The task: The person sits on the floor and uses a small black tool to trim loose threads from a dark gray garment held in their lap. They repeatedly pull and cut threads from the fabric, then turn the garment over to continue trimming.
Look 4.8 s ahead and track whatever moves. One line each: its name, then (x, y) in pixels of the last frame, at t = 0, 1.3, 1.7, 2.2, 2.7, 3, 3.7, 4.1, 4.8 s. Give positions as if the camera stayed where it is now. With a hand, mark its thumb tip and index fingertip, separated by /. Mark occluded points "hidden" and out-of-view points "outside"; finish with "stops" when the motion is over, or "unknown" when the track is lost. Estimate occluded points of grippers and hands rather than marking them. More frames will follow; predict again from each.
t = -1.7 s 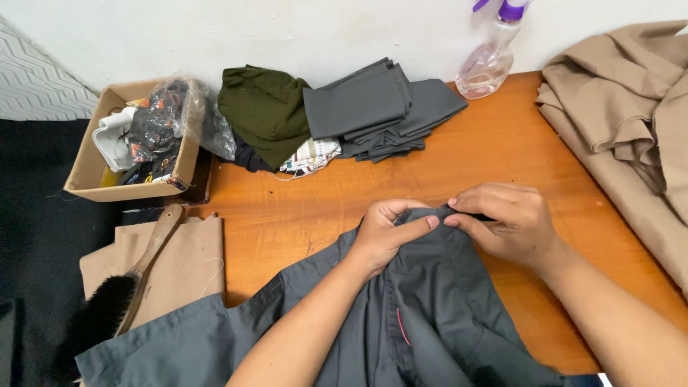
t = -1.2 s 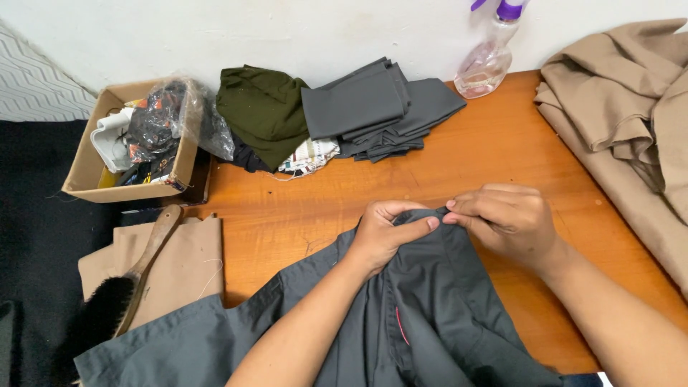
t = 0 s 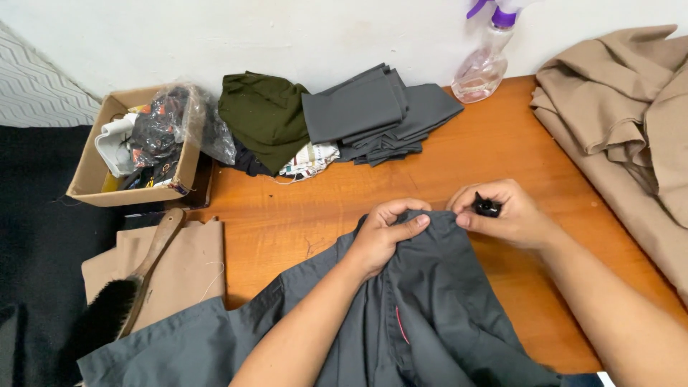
dark gray shirt: (403, 317) (404, 318) (403, 322) (385, 350) outside outside outside outside outside
small black thread snips: (487, 206) (477, 209) (475, 214) (497, 186) outside outside outside outside outside
left hand: (428, 219)/(431, 213) (439, 227)/(442, 219) (435, 230)/(447, 219) (411, 230)/(413, 232) outside/(390, 378) outside outside outside outside
right hand: (457, 221)/(457, 219) (450, 212)/(446, 220) (448, 220)/(454, 233) (474, 180)/(485, 193) (532, 382)/(481, 354) outside outside outside outside

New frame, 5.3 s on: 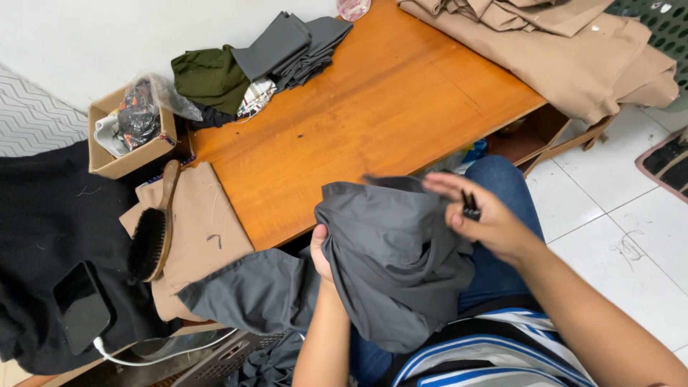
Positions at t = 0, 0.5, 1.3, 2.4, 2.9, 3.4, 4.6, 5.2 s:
dark gray shirt: (382, 269) (378, 253) (366, 291) (397, 284) (378, 265) (382, 260) (369, 250) (375, 251)
small black thread snips: (470, 209) (507, 197) (450, 241) (511, 325) (468, 283) (471, 277) (458, 287) (452, 260)
left hand: (328, 229)/(348, 211) (293, 218)/(314, 203) (376, 243)/(349, 266) (407, 266)/(413, 274) (409, 278)/(395, 302) (418, 277)/(377, 294) (384, 276)/(417, 263) (402, 269)/(402, 273)
right hand: (448, 217)/(432, 177) (472, 200)/(474, 195) (420, 261)/(415, 235) (474, 337)/(483, 314) (425, 280)/(420, 266) (464, 277)/(453, 278) (466, 274)/(439, 270) (452, 260)/(431, 250)

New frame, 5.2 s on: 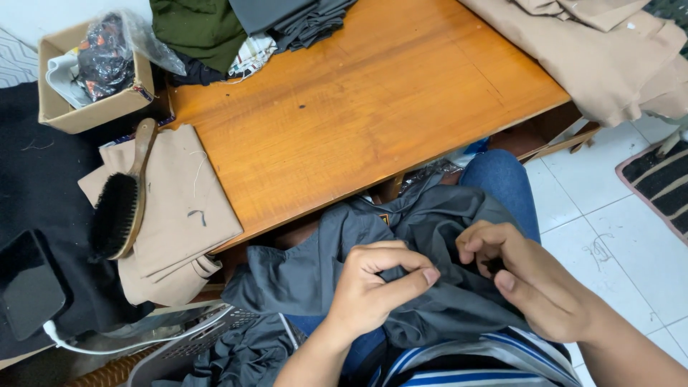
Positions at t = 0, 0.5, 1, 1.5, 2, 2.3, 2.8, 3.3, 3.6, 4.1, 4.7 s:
dark gray shirt: (403, 247) (410, 244) (409, 242) (402, 248) (405, 253) (414, 256) (419, 268) (428, 260) (431, 261) (425, 238) (424, 241)
small black thread snips: (495, 266) (508, 298) (505, 297) (516, 272) hidden hidden hidden (562, 327) (577, 307) (532, 291) (543, 310)
left hand: (436, 271)/(436, 277) (441, 294)/(447, 299) (442, 296)/(450, 297) (429, 338)/(440, 361) (410, 269)/(433, 310) (435, 259)/(407, 253) (397, 235)/(389, 221) (381, 252)/(415, 216) (414, 284)/(425, 229) (441, 288)/(443, 251) (472, 289)/(448, 269)
right hand: (498, 267)/(466, 251) (465, 305)/(463, 305) (463, 309)/(452, 303) (477, 306)/(461, 237) (495, 299)/(481, 287) (522, 273)/(524, 273) (527, 318)/(506, 317) (527, 314)/(520, 323) (545, 342)/(528, 315) (479, 290)/(485, 267) (488, 294)/(487, 279)

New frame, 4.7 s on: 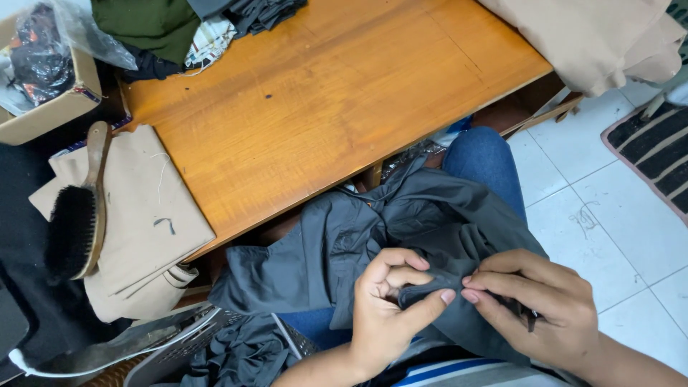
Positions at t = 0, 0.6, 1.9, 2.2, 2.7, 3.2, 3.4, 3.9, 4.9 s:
small black thread snips: (523, 312) (513, 292) (510, 291) (535, 296) (532, 309) (491, 304) (490, 302) (511, 292) (526, 289)
left hand: (450, 290)/(424, 270) (457, 293)/(438, 276) (461, 294)/(437, 270) (450, 287)/(432, 260) (460, 297)/(441, 277) (464, 295)/(440, 267) (464, 297)/(442, 268) (463, 297)/(442, 269) (462, 295)/(437, 272)
right hand: (467, 296)/(465, 281) (482, 280)/(482, 293) (488, 281)/(489, 288) (493, 285)/(482, 288) (481, 306)/(481, 285) (480, 293)/(480, 285) (476, 301)/(486, 288) (485, 283)/(496, 296) (496, 285)/(493, 297)

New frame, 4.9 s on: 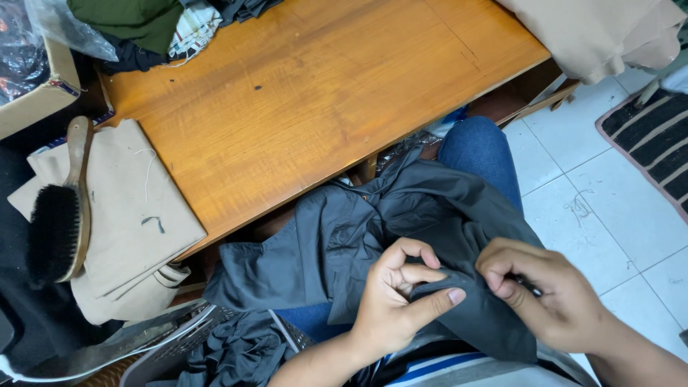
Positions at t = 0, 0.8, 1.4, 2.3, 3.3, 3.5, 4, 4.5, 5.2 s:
dark gray shirt: (392, 236) (388, 243) (384, 244) (381, 245) (385, 243) stops
small black thread snips: (527, 286) (514, 309) (515, 282) (501, 281) (503, 276) (503, 273) (499, 275) (543, 288) (491, 291)
left hand: (460, 293)/(435, 269) (458, 296)/(446, 274) (458, 291)/(439, 272) (456, 292)/(443, 272) (458, 292)/(448, 270) (458, 288)/(445, 267) (457, 291)/(444, 266) (457, 284)/(437, 269) (450, 283)/(461, 277)
right hand: (496, 282)/(492, 294) (477, 296)/(470, 281) (484, 271)/(488, 283) (468, 269)/(474, 281) (471, 271)/(473, 287) (468, 270)/(472, 290) (469, 270)/(479, 292) (488, 286)/(479, 273) (471, 286)/(476, 271)

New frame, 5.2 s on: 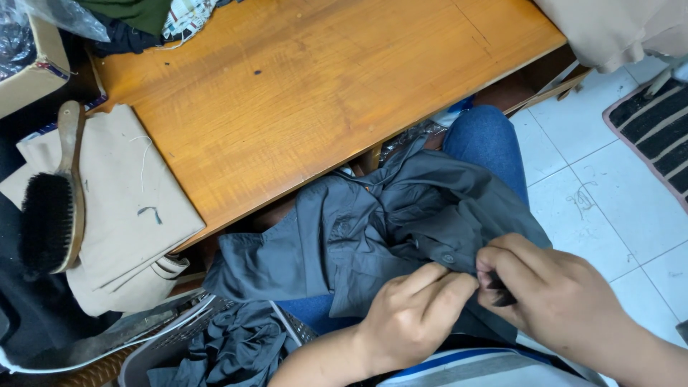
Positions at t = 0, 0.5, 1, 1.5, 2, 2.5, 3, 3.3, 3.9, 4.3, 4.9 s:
small black thread snips: (499, 290) (524, 278) (525, 282) (531, 278) (535, 301) (537, 293) (539, 284) (524, 307) (496, 297) (487, 282) (507, 279)
left hand: (459, 284)/(470, 278) (469, 288)/(453, 272) (464, 281)/(445, 270) (468, 287)/(454, 278) (449, 280)/(444, 286) (465, 290)/(466, 291) (444, 270)/(443, 281) (445, 275)/(446, 285) (478, 277)/(468, 281) (475, 281)/(469, 279) (458, 269)/(460, 274)
right hand: (478, 285)/(484, 270) (492, 265)/(500, 285) (479, 279)/(471, 263) (497, 274)/(489, 282) (484, 299)/(487, 271) (507, 260)/(481, 256) (508, 267)/(503, 269) (472, 285)/(478, 269) (478, 278)/(484, 255) (467, 275)/(481, 263) (486, 271)/(497, 276)

